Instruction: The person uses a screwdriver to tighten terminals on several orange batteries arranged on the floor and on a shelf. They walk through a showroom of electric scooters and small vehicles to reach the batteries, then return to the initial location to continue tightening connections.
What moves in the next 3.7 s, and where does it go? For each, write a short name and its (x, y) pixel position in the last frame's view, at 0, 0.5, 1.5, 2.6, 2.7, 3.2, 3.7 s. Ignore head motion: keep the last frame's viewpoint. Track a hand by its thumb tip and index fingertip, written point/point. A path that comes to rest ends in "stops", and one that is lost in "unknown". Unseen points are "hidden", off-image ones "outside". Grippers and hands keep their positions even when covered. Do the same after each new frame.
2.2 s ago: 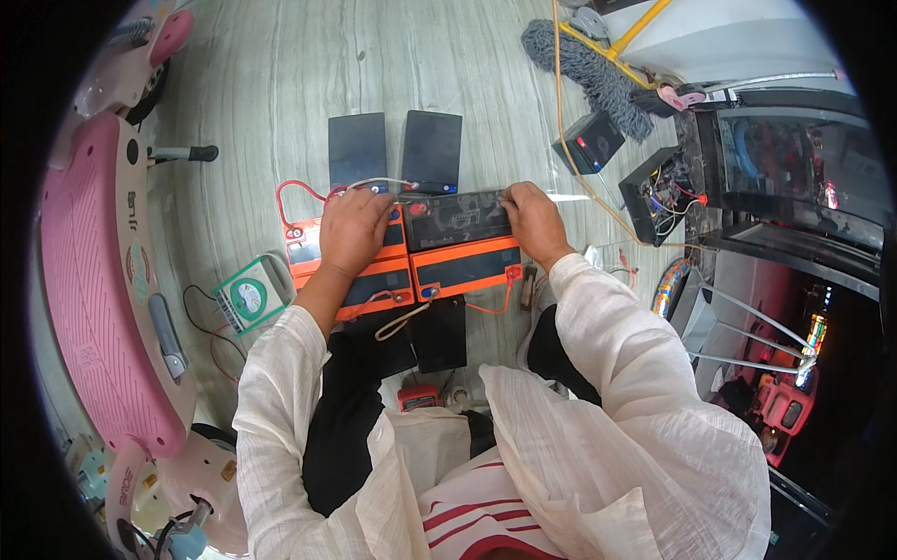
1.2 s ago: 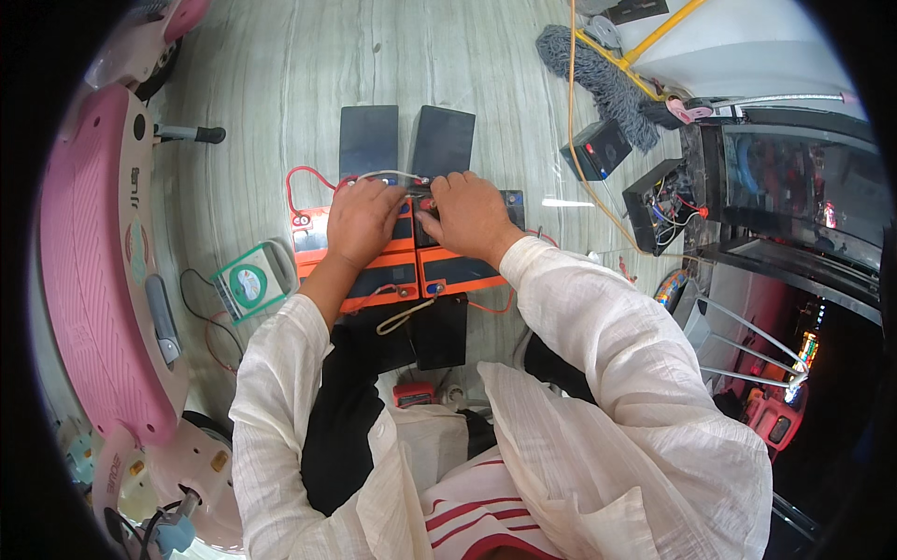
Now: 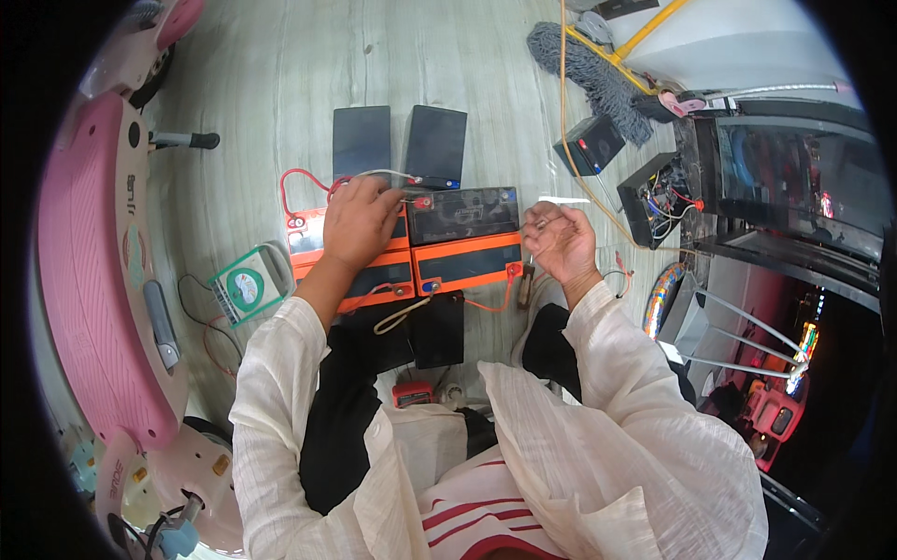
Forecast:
brown-handled screwdriver: (527, 277) (527, 277) (532, 273) (723, 377) (755, 407) (712, 549) outside
left hand: (395, 206)/(400, 193) (391, 210)/(395, 194) (392, 183)/(388, 175) (695, 277)/(636, 245) unknown
right hand: (565, 204)/(544, 212) (548, 271)/(544, 278) (529, 278)/(528, 289) (697, 403)/(682, 408) (723, 433)/(712, 437) (682, 551)/(679, 555) outside

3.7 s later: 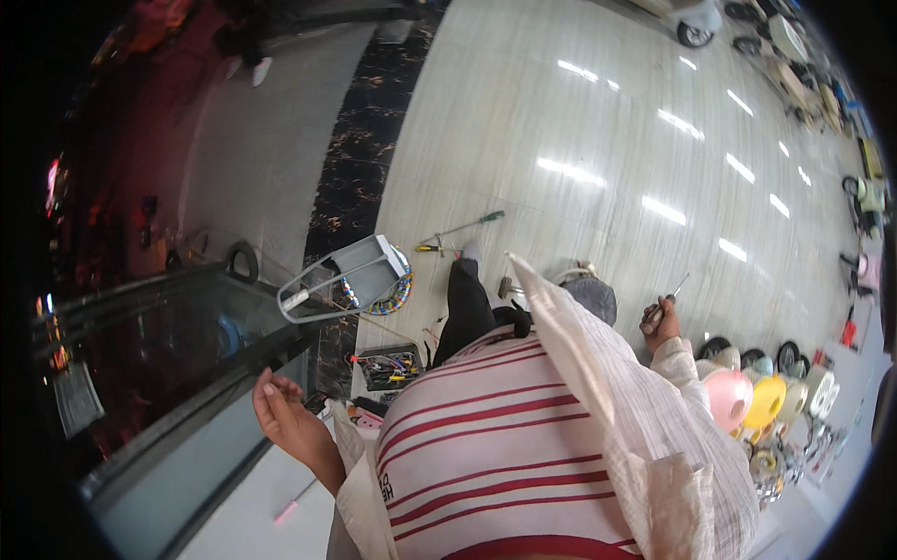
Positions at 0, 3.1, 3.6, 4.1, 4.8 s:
brown-handled screwdriver: (664, 304) hidden (855, 249) (861, 214) (864, 177)
right hand: (659, 296)/(655, 306) (808, 291)/(803, 296) (852, 245)/(850, 247) (847, 235)/(844, 240) (862, 176)/(860, 178)

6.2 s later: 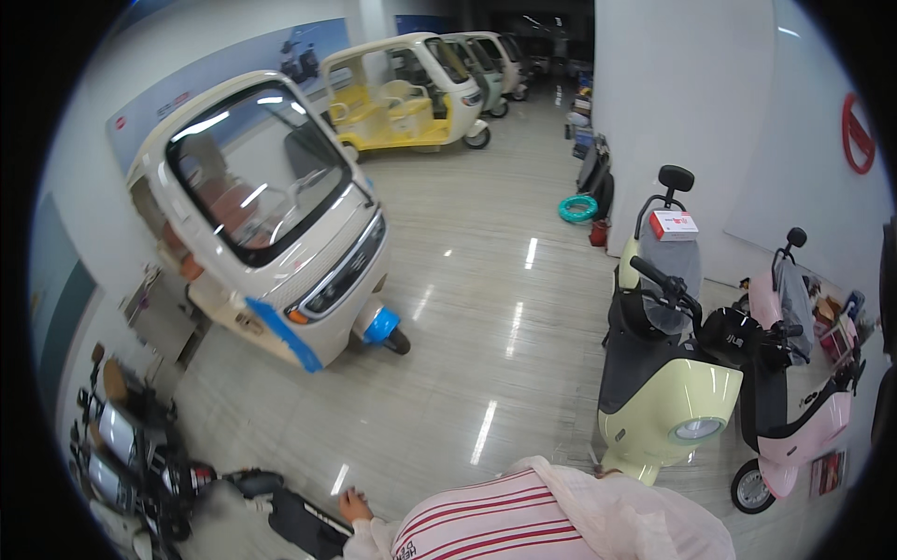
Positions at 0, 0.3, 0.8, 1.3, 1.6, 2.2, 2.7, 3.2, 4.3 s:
brown-handled screwdriver: (576, 410) (553, 337) (519, 244) (502, 174) (494, 144) (482, 102) (524, 95) (509, 83) (526, 78)
small metal terminal screws: hidden hidden hidden hidden hidden (477, 110) (482, 85) (479, 80) (497, 81)
left hand: (349, 489)/(353, 487) (364, 319)/(370, 317) (376, 241)/(381, 243) (458, 140)/(462, 141) (460, 128)/(466, 128) (474, 109)/(479, 107) (477, 83)/(483, 84) (481, 80)/(480, 79) (497, 80)/(497, 81)
right hand: (584, 475)/(591, 479) (583, 436)/(586, 442) (513, 252)/(519, 260) (541, 250)/(543, 256) (526, 192)/(528, 195) (481, 102)/(481, 102) (520, 96)/(520, 98) (506, 84)/(507, 86) (523, 78)/(524, 79)

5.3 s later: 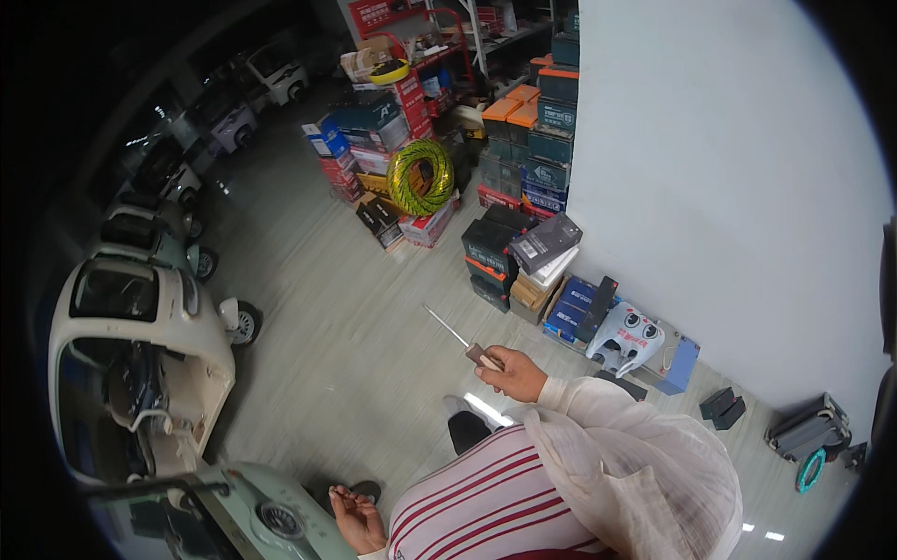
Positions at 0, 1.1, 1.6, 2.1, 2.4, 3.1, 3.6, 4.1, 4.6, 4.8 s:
brown-handled screwdriver: (471, 349) (473, 154) (505, 129) (540, 110) (541, 114) (534, 92) (534, 92) (534, 92) (540, 117) (545, 96)
small metal terminal screws: (342, 496) (325, 162) (382, 107) (450, 81) (480, 80) (517, 65) (512, 68) (512, 66) hidden hidden
left hand: (326, 491)/(332, 487) (323, 157)/(327, 158) (381, 104)/(384, 104) (448, 79)/(452, 79) (477, 77)/(481, 80) (516, 63)/(519, 64) (511, 66)/(515, 68) (511, 64)/(515, 66) (525, 57)/(527, 60) (543, 53)/(546, 54)
right hand: (478, 370)/(482, 368) (467, 155)/(474, 156) (493, 133)/(505, 127) (530, 117)/(540, 109) (529, 119)/(542, 114) (521, 84)/(526, 82) (543, 71)/(546, 73) (543, 69)/(546, 71) (532, 128)/(542, 126) (530, 100)/(542, 104)

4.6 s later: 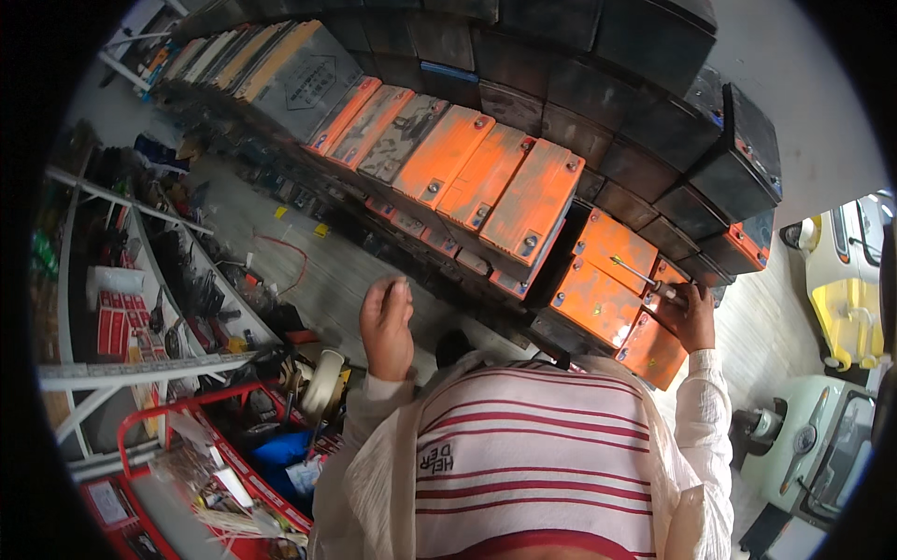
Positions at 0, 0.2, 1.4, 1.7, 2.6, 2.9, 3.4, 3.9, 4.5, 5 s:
brown-handled screwdriver: (655, 286) (684, 269) (383, 119) (355, 117) (359, 122) (359, 121) (378, 125) (367, 132) (373, 132) (366, 135)
left hand: (397, 285)/(403, 278) (399, 216)/(400, 210) (433, 220)/(446, 194) (434, 224)/(448, 195) (416, 179)/(420, 170) (434, 161)/(438, 151) (431, 163)/(433, 156) stops
right hand: (673, 304)/(682, 286) (698, 303)/(708, 281) (431, 121)/(463, 97) (415, 125)/(416, 75) (384, 110)/(394, 81) (387, 107)/(400, 85) (407, 108)/(422, 93) (401, 100)/(416, 86) (396, 105)/(424, 91) (396, 110)/(417, 91)

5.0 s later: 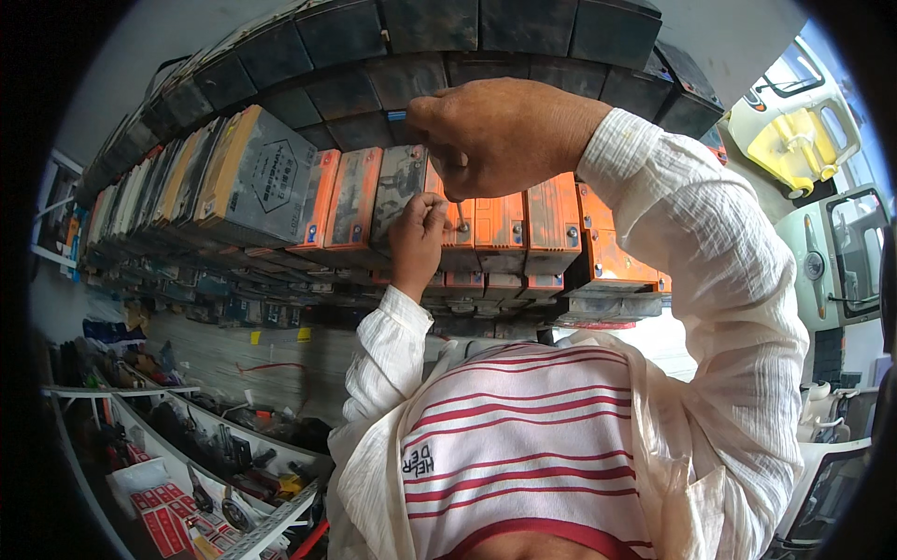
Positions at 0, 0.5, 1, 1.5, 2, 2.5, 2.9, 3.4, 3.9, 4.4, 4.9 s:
brown-handled screwdriver: (454, 192) (456, 187) (452, 191) (454, 190) (450, 189) (457, 190) (457, 192) (457, 191) (474, 169) (470, 183) (487, 188)
left hand: (442, 204)/(441, 205) (443, 205)/(441, 205) (442, 205)/(441, 204) (441, 205)/(441, 205) (443, 205)/(441, 204) (442, 206)/(440, 205) (442, 206)/(440, 204) (438, 201)/(440, 203) (395, 199)/(416, 207) (405, 204)/(427, 208) (401, 203)/(420, 207)
right hand: (436, 164)/(444, 139) (450, 161)/(444, 136) (442, 166)/(438, 142) (448, 162)/(439, 136) (447, 163)/(435, 136) (464, 164)/(454, 142) (465, 166)/(449, 143) (463, 171)/(436, 152) (510, 144)/(475, 126) (521, 179)/(493, 148) (533, 188)/(519, 143)

